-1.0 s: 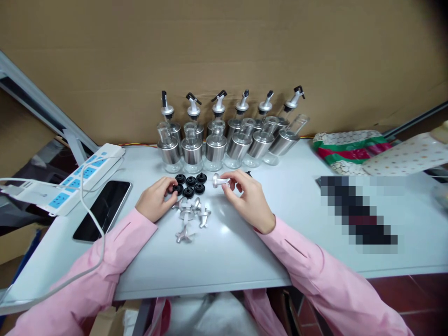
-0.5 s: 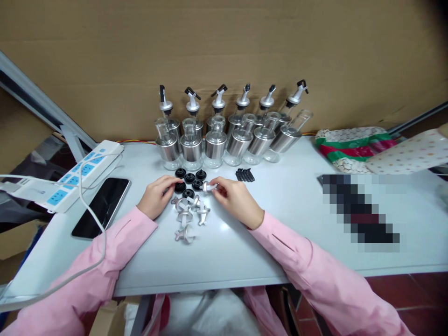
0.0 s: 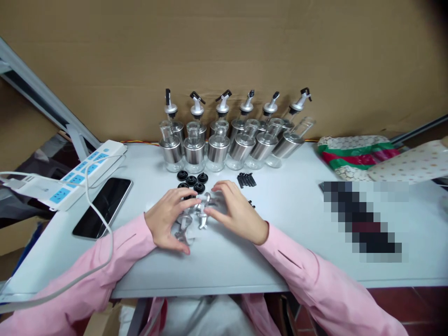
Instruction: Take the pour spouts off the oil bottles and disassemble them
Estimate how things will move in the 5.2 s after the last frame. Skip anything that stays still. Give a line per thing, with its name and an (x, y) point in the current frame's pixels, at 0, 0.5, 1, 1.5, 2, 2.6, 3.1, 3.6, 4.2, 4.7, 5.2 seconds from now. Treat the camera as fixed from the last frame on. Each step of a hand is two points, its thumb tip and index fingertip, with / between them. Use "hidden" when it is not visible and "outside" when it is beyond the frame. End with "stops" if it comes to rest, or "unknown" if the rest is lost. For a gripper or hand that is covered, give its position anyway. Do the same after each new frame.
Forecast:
glass oil bottle with steel sleeve: (286, 127) (286, 127) (286, 127) (286, 127) (286, 127) (286, 127) (283, 128) (408, 114) (237, 250) (239, 256) (239, 249)
pile of silver spout bodies: (192, 217) (195, 228) (198, 225) (197, 224) (198, 224) (199, 225) (190, 220) stops
silver spout body: (299, 104) (299, 104) (299, 104) (299, 104) (299, 104) (299, 104) (298, 102) hidden (247, 197) (248, 199) (252, 181)
black spout lever: (307, 93) (307, 93) (307, 93) (307, 93) (307, 93) (307, 93) (302, 91) hidden (245, 180) (242, 181) (246, 168)
black spout stopper: (294, 110) (294, 110) (294, 110) (294, 110) (294, 110) hidden hidden hidden (244, 212) (247, 215) (253, 193)
left hand: (189, 254)/(200, 201) (200, 245)/(206, 215) (201, 243)/(206, 212) (202, 245)/(208, 214) (201, 244)/(210, 216) (200, 244)/(211, 226) (241, 293)/(246, 286) (232, 273)/(240, 245) (248, 283)/(246, 231) (246, 289)/(248, 238) (251, 290)/(251, 235)
right hand: (204, 212)/(207, 195) (195, 246)/(195, 193) (194, 250)/(197, 190) (194, 238)/(195, 188) (181, 163)/(180, 147) (320, 98)/(333, 81) (286, 112)/(289, 108) outside (250, 203)/(230, 196) (253, 205)/(231, 196) (266, 175)/(237, 183)

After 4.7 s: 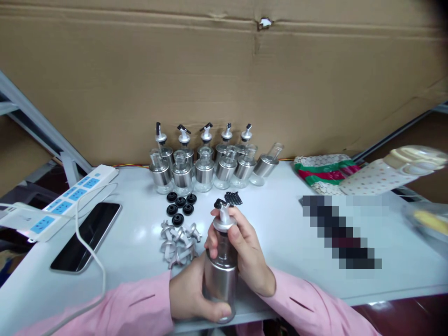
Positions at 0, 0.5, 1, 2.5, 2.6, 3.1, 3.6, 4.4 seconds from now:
glass oil bottle with steel sleeve: (221, 277) (221, 271) (219, 270) (261, 155) stops
silver spout body: (223, 220) (228, 204) (238, 222) hidden (261, 177) (215, 245) (214, 264) (215, 274)
black spout lever: (221, 203) (225, 191) (239, 207) hidden hidden (209, 233) (203, 250) (215, 253)
black spout stopper: (223, 235) (229, 215) hidden hidden hidden (220, 253) (218, 272) hidden
left hand: (232, 316)/(235, 259) (234, 314)/(237, 255) (232, 314)/(233, 253) (226, 274)/(225, 259) (224, 270)/(224, 254) (212, 252)/(226, 247) (213, 258)/(224, 277) (229, 284)/(219, 291)
right hand: (229, 225)/(213, 217) (242, 197)/(220, 204) (244, 233)/(230, 216) unknown

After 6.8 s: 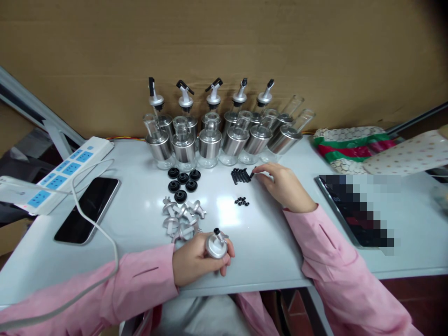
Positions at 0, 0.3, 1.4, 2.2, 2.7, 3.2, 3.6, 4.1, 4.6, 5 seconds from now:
silver spout body: (217, 245) (217, 246) (215, 247) (218, 243) (218, 247) (216, 248) (219, 255) stops
small black spout cap: (216, 231) (218, 233) (221, 228) (224, 224) (224, 227) (221, 227) (224, 234) (228, 238) (231, 219) (245, 181)
left hand: (233, 261)/(230, 259) (234, 260)/(230, 257) (228, 266)/(219, 291) (231, 262)/(215, 284) (232, 266)/(212, 283) (235, 267)/(218, 293) (238, 275)/(226, 298) (235, 283)/(229, 299) (237, 280)/(229, 293) (236, 278)/(227, 283)
right hand: (260, 176)/(252, 173) (256, 177)/(249, 177) (226, 225)/(214, 230) (227, 223)/(221, 233) (228, 227)/(237, 240) (226, 226)/(222, 235) (226, 234)/(222, 245) (228, 237)/(233, 249) (228, 216)/(236, 227) (247, 185)/(246, 185)

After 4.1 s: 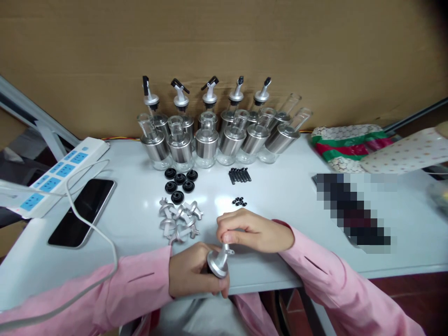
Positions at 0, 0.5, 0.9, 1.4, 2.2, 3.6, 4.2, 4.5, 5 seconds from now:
small black spout cap: (225, 240) (228, 221) (243, 182) (251, 193) (251, 200) hidden hidden hidden hidden
left hand: (232, 286)/(226, 302) (234, 283)/(226, 296) (233, 281)/(224, 285) (231, 280)/(225, 286) (232, 279)/(226, 288) stops
right hand: (224, 240)/(230, 252) (225, 218)/(233, 228) (245, 186)/(244, 185) (252, 198)/(255, 195) (251, 202)/(244, 200) (245, 204)/(238, 201) (235, 215)/(229, 201) (235, 211)/(232, 209) (240, 205)/(238, 207)

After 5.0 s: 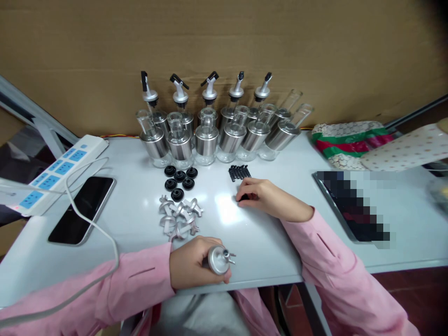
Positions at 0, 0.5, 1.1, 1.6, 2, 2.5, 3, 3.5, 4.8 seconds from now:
silver spout body: (219, 259) (220, 259) (220, 258) (213, 244) (209, 244) (214, 243) (216, 231) (212, 224) (223, 221)
black spout stopper: hidden hidden hidden hidden hidden (208, 247) (210, 237) (205, 228) (216, 223)
left hand: (227, 277)/(227, 285) (230, 276)/(227, 285) (229, 276)/(227, 284) (233, 266)/(216, 286) (225, 263)/(204, 286) (221, 263)/(200, 275) (222, 247)/(221, 266) (220, 238)/(214, 256) (219, 224)/(220, 236)
right hand: (239, 202)/(238, 204) (252, 206)/(241, 193) (247, 200)/(240, 193) (237, 204)/(232, 194) (219, 241)/(202, 231) (225, 244)/(228, 242) (216, 216)/(241, 226) (223, 221)/(218, 225) (227, 212)/(245, 224)

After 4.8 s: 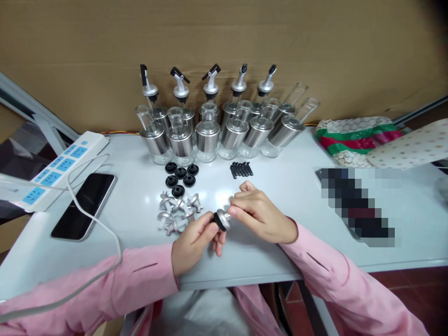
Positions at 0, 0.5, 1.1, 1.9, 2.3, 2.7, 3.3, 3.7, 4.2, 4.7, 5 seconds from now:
pile of silver spout bodies: (178, 212) (178, 212) (178, 212) (178, 212) (178, 212) (178, 212) (181, 209) (186, 215) (187, 217) (190, 213) (190, 214)
silver spout body: (224, 217) (222, 215) (239, 182) (213, 185) (199, 184) (203, 186) (200, 189) hidden hidden hidden hidden
black spout stopper: (217, 220) (216, 219) (208, 192) (163, 173) (162, 170) (164, 176) (161, 176) stops
left hand: (220, 221)/(221, 233) (214, 216)/(221, 230) (207, 202)/(199, 194) (155, 174)/(162, 169) (153, 175)/(158, 169) (159, 175)/(160, 171) (163, 220)/(169, 171) (185, 245)/(193, 192) (187, 238)/(199, 201) (187, 245)/(202, 212) (188, 246)/(202, 213)
right hand: (228, 208)/(246, 221) (232, 211)/(231, 218) (246, 184)/(240, 181) (219, 190)/(217, 187) (207, 186)/(206, 184) (209, 187)/(208, 186) (200, 204)/(209, 193) (196, 219)/(194, 200) (189, 226)/(198, 205) (203, 225)/(198, 196) (207, 219)/(200, 198)

